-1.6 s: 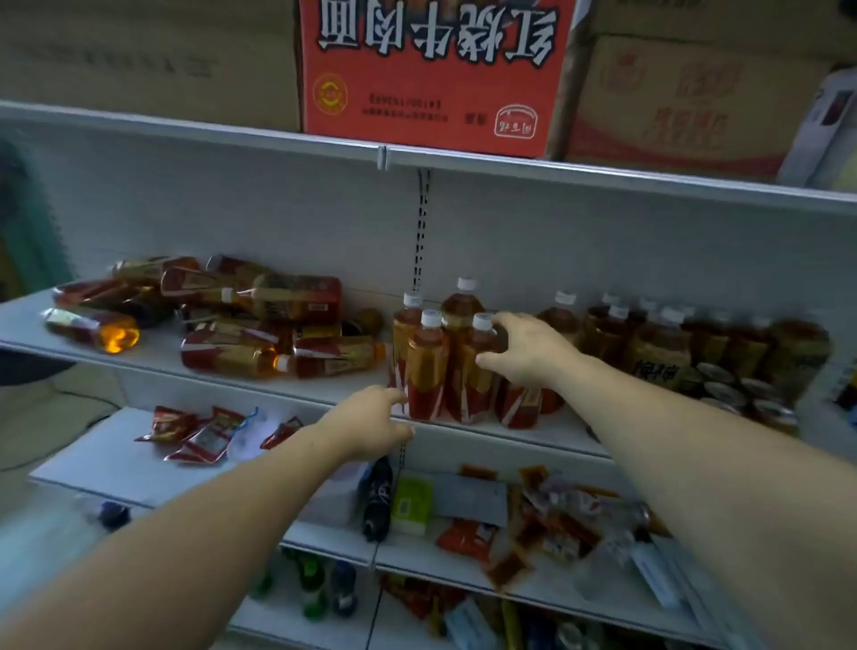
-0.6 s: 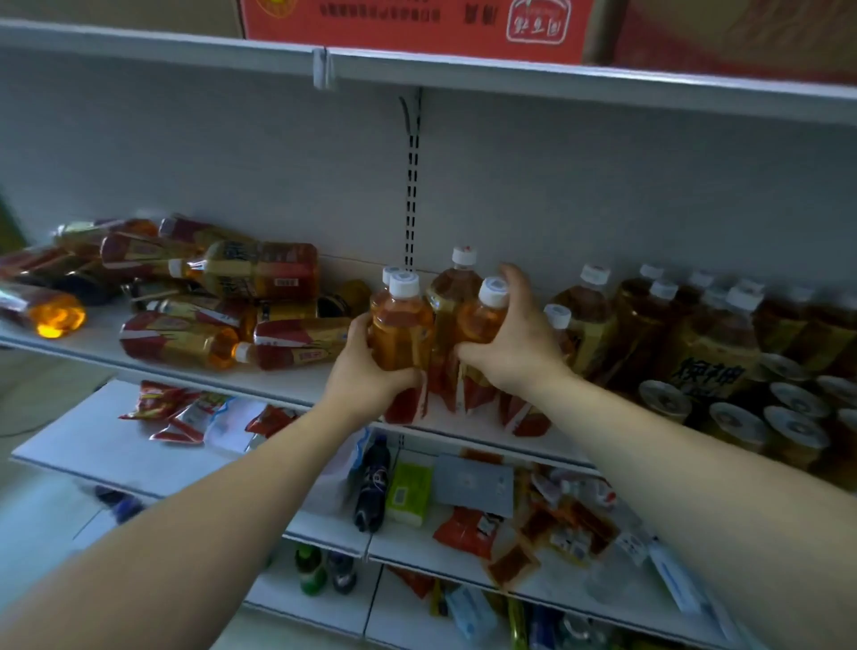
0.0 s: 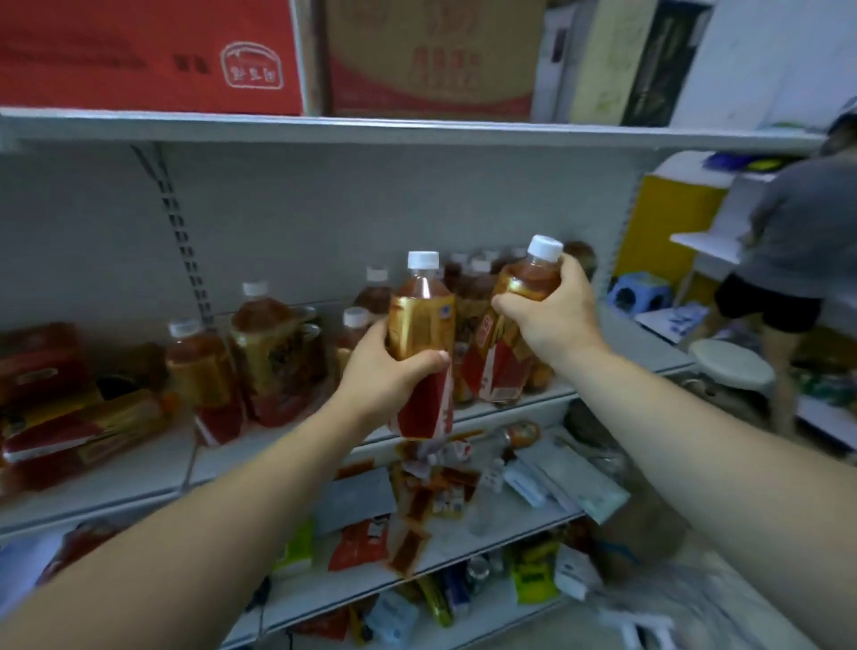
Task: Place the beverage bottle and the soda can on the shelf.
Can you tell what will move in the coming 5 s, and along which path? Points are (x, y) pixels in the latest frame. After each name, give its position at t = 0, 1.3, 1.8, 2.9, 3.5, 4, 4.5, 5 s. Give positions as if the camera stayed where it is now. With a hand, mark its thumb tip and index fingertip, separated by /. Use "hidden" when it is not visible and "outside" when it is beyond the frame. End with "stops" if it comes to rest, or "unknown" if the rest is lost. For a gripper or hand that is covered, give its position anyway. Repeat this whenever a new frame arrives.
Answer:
small amber drink bottle: (422, 348) (638, 291) (626, 328) (632, 326) (638, 322) (629, 315) stops
small amber drink bottle: (514, 323) (669, 289) (658, 311) (625, 300) (639, 298) stops
gold drink can: hidden (533, 360) (533, 360) (533, 360) (533, 360) (533, 360) (507, 371) (514, 354)
gold drink can: hidden (526, 356) (526, 356) (526, 356) (526, 356) (526, 356) (530, 362) (541, 339)
left hand: (446, 355)/(419, 326) (648, 304)/(610, 264) (633, 335)/(575, 297) (634, 339)/(595, 294) (639, 336)/(601, 293) (562, 348)/(516, 308) (513, 377)/(472, 336) (529, 362)/(495, 332)
right hand: (493, 294)/(531, 259) (646, 279)/(650, 260) (625, 306)/(631, 286) (604, 276)/(596, 275) (619, 265)/(602, 282) (602, 255)/(588, 246) (528, 366)/(513, 322) (533, 347)/(527, 303)

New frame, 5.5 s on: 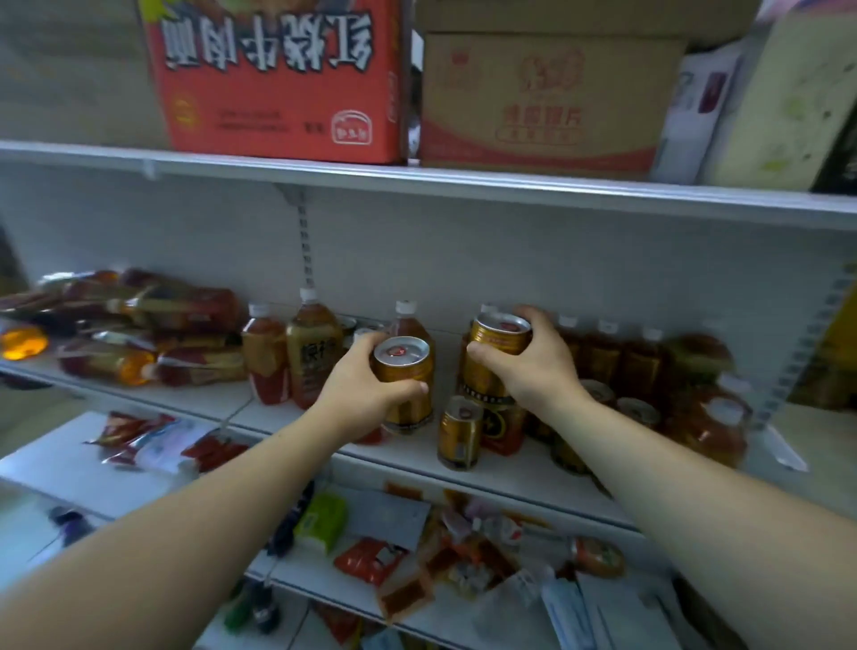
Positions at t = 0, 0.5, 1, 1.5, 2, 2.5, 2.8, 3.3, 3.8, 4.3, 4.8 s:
gold drink can: (403, 382) (241, 401) (229, 386) (252, 391) stops
gold drink can: (497, 354) (335, 373) (299, 397) (312, 402) stops
small amber drink bottle: (266, 355) (266, 355) (266, 355) (266, 355) (266, 355) (273, 334) (242, 299) (276, 298) (546, 415) (549, 437) (561, 431)
large energy drink bottle: (315, 348) (315, 348) (315, 348) (315, 348) (308, 335) (322, 338) (302, 294) (336, 285) (721, 430) (807, 448) (804, 462)
left hand: (427, 386)/(398, 338) (271, 402)/(242, 362) (244, 409)/(244, 373) (262, 398)/(265, 366) (253, 326)/(254, 321) (277, 348)/(273, 310) (250, 310)/(242, 263) (280, 305)/(280, 243) (565, 429)/(552, 348) (567, 449)/(553, 392) (609, 419)/(558, 360)
right hand: (465, 344)/(496, 317) (306, 373)/(335, 335) (273, 393)/(310, 370) (293, 398)/(337, 366) (279, 318)/(333, 290) (291, 330)/(334, 295) (272, 278)/(318, 240) (300, 245)/(371, 198) (678, 365)/(800, 310) (770, 389)/(828, 375) (777, 411)/(808, 400)

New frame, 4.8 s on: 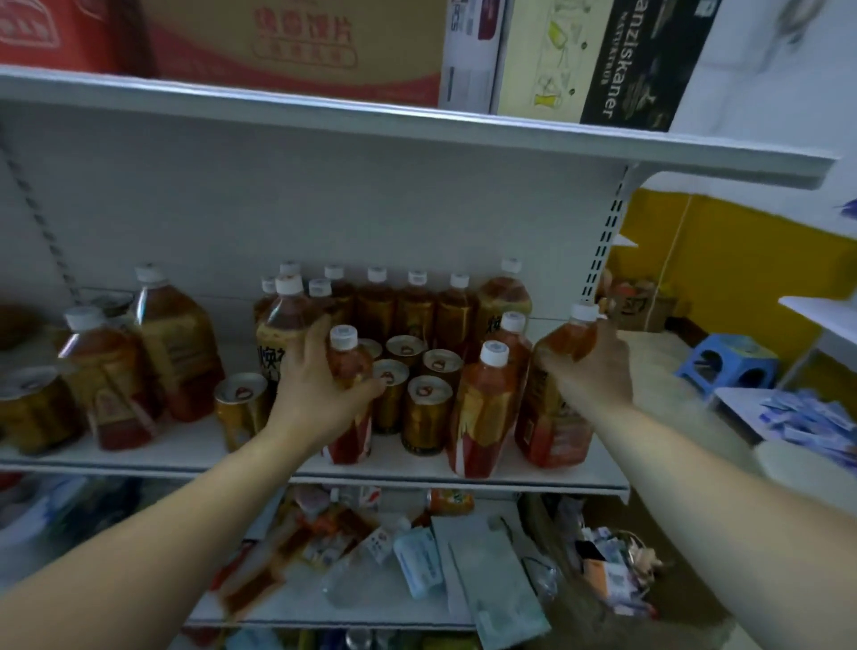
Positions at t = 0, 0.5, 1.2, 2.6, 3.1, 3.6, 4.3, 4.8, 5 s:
large energy drink bottle: (562, 389) (567, 377) (558, 331) (558, 301) stops
large energy drink bottle: (175, 343) (175, 343) (175, 343) (175, 343) (176, 345) (178, 344) (107, 274) (82, 286) (247, 326)
large energy drink bottle: (285, 342) (285, 342) (285, 342) (285, 342) (287, 354) (286, 352) (217, 287) (274, 313) (450, 341)
left hand: (379, 376)/(332, 318) (509, 405)/(490, 352) (497, 401)/(484, 344) (118, 380)/(109, 326) (178, 311)/(147, 251) (176, 286)/(171, 268) (102, 194)/(105, 180) (129, 161)/(114, 125) (295, 195)/(290, 158)
right hand: (536, 345)/(569, 330) (549, 373)/(583, 315) (537, 327)/(587, 287) (235, 310)/(290, 267) (254, 317)/(302, 270) (268, 293)/(291, 308) (215, 182)/(231, 172) (274, 142)/(292, 159) (460, 183)/(483, 185)

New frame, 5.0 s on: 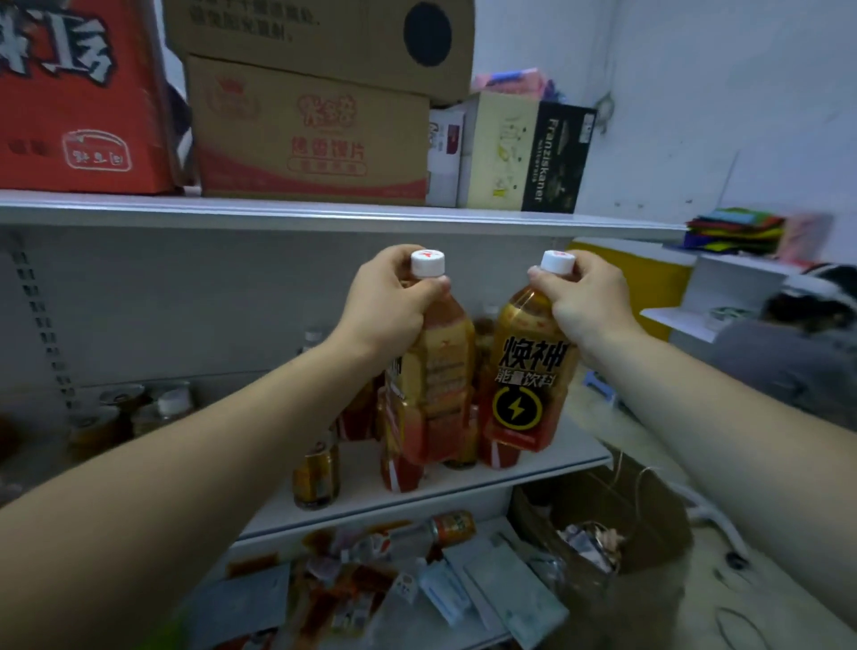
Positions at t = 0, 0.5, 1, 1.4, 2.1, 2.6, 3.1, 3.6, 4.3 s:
large energy drink bottle: (431, 362) (574, 404) (569, 405) (577, 402) (569, 386) (565, 389) (568, 388) (549, 384) (549, 384)
large energy drink bottle: (533, 355) (627, 392) (589, 390) (575, 384) (557, 363) (548, 338) stops
gold drink can: (539, 403) (539, 403) (539, 403) (539, 403) (539, 403) (539, 403) (539, 403) (539, 403) (452, 447)
left hand: (444, 277)/(437, 256) (580, 350)/(569, 336) (576, 357)/(556, 348) (589, 391)/(569, 341) (569, 369)/(552, 334) (528, 397)/(509, 350) (478, 378)/(459, 341) (390, 412)/(383, 369) (408, 396)/(416, 357)
right hand: (529, 262)/(539, 261) (613, 332)/(623, 322) (579, 344)/(583, 340) (560, 356)/(562, 343) (545, 348)/(543, 323) (552, 394)/(540, 346) (538, 370)/(539, 331) (442, 393)/(442, 349) (439, 449)/(444, 416)

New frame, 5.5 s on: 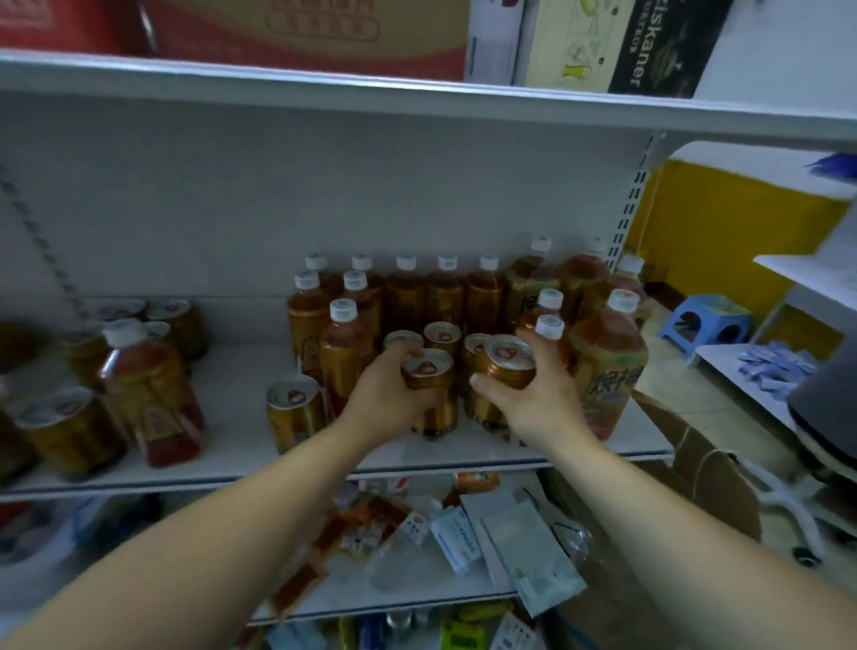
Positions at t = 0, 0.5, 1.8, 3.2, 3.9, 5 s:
gold drink can: hidden hidden (5, 452) (60, 433) (63, 425) (41, 418)
gold drink can: (71, 432) (71, 432) (71, 432) (71, 432) (105, 404) (130, 379)
gold drink can: (428, 390) (139, 305) (74, 384) (69, 371) stops
gold drink can: (503, 381) (250, 289) (211, 329) (221, 324) stops
small amber drink bottle: (151, 394) (151, 394) (151, 394) (154, 395) (203, 370) (215, 386)
left hand: (444, 392)/(425, 349) (153, 294)/(96, 221) (81, 387)/(84, 334) (71, 431)/(85, 350) (53, 441)/(82, 350) (228, 397)/(216, 332)
right hand: (470, 373)/(510, 324) (197, 268)/(264, 227) (193, 344)/(209, 310) (125, 349)/(135, 300) (104, 407)/(123, 353) (273, 431)/(310, 376)

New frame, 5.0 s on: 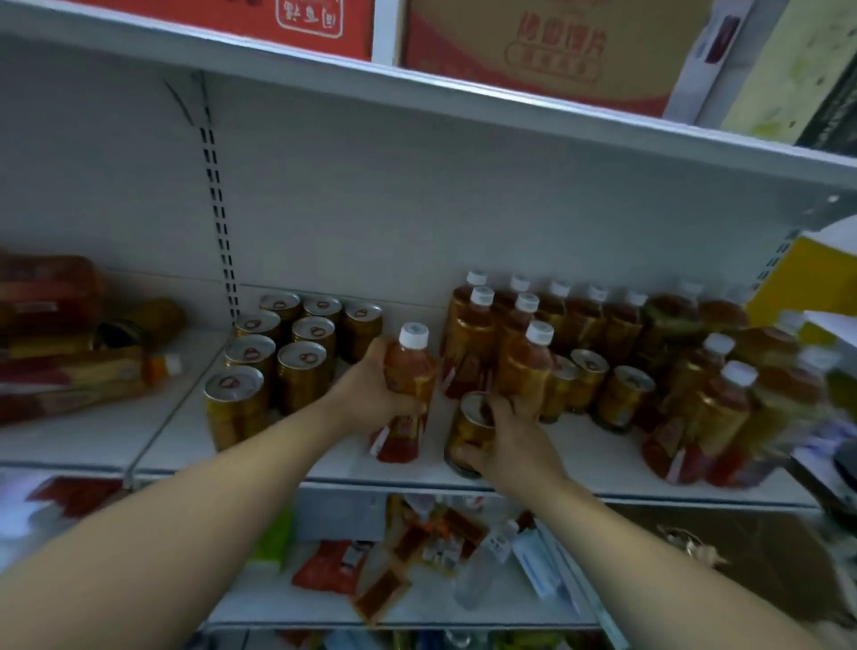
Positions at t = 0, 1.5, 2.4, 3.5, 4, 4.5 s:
small amber drink bottle: (525, 373) (525, 373) (527, 388) (571, 382) stops
small amber drink bottle: (404, 393) (341, 406) (473, 371) (490, 373) stops
gold drink can: (473, 433) (361, 352) stops
gold drink can: hidden hidden hidden (547, 387) (562, 425) (576, 438)
gold drink can: (585, 378) (585, 378) (585, 378) hidden hidden (586, 425)
left hand: (426, 405)/(403, 339) (354, 432)/(342, 342) (488, 394)/(476, 324) (517, 387)/(529, 314) (519, 385)/(534, 313) (587, 458)/(544, 391)
right hand: (456, 443)/(482, 391) (376, 320)/(387, 287) (525, 360)/(526, 308) (539, 389)/(542, 345) (554, 429)/(547, 374) (580, 457)/(571, 380)

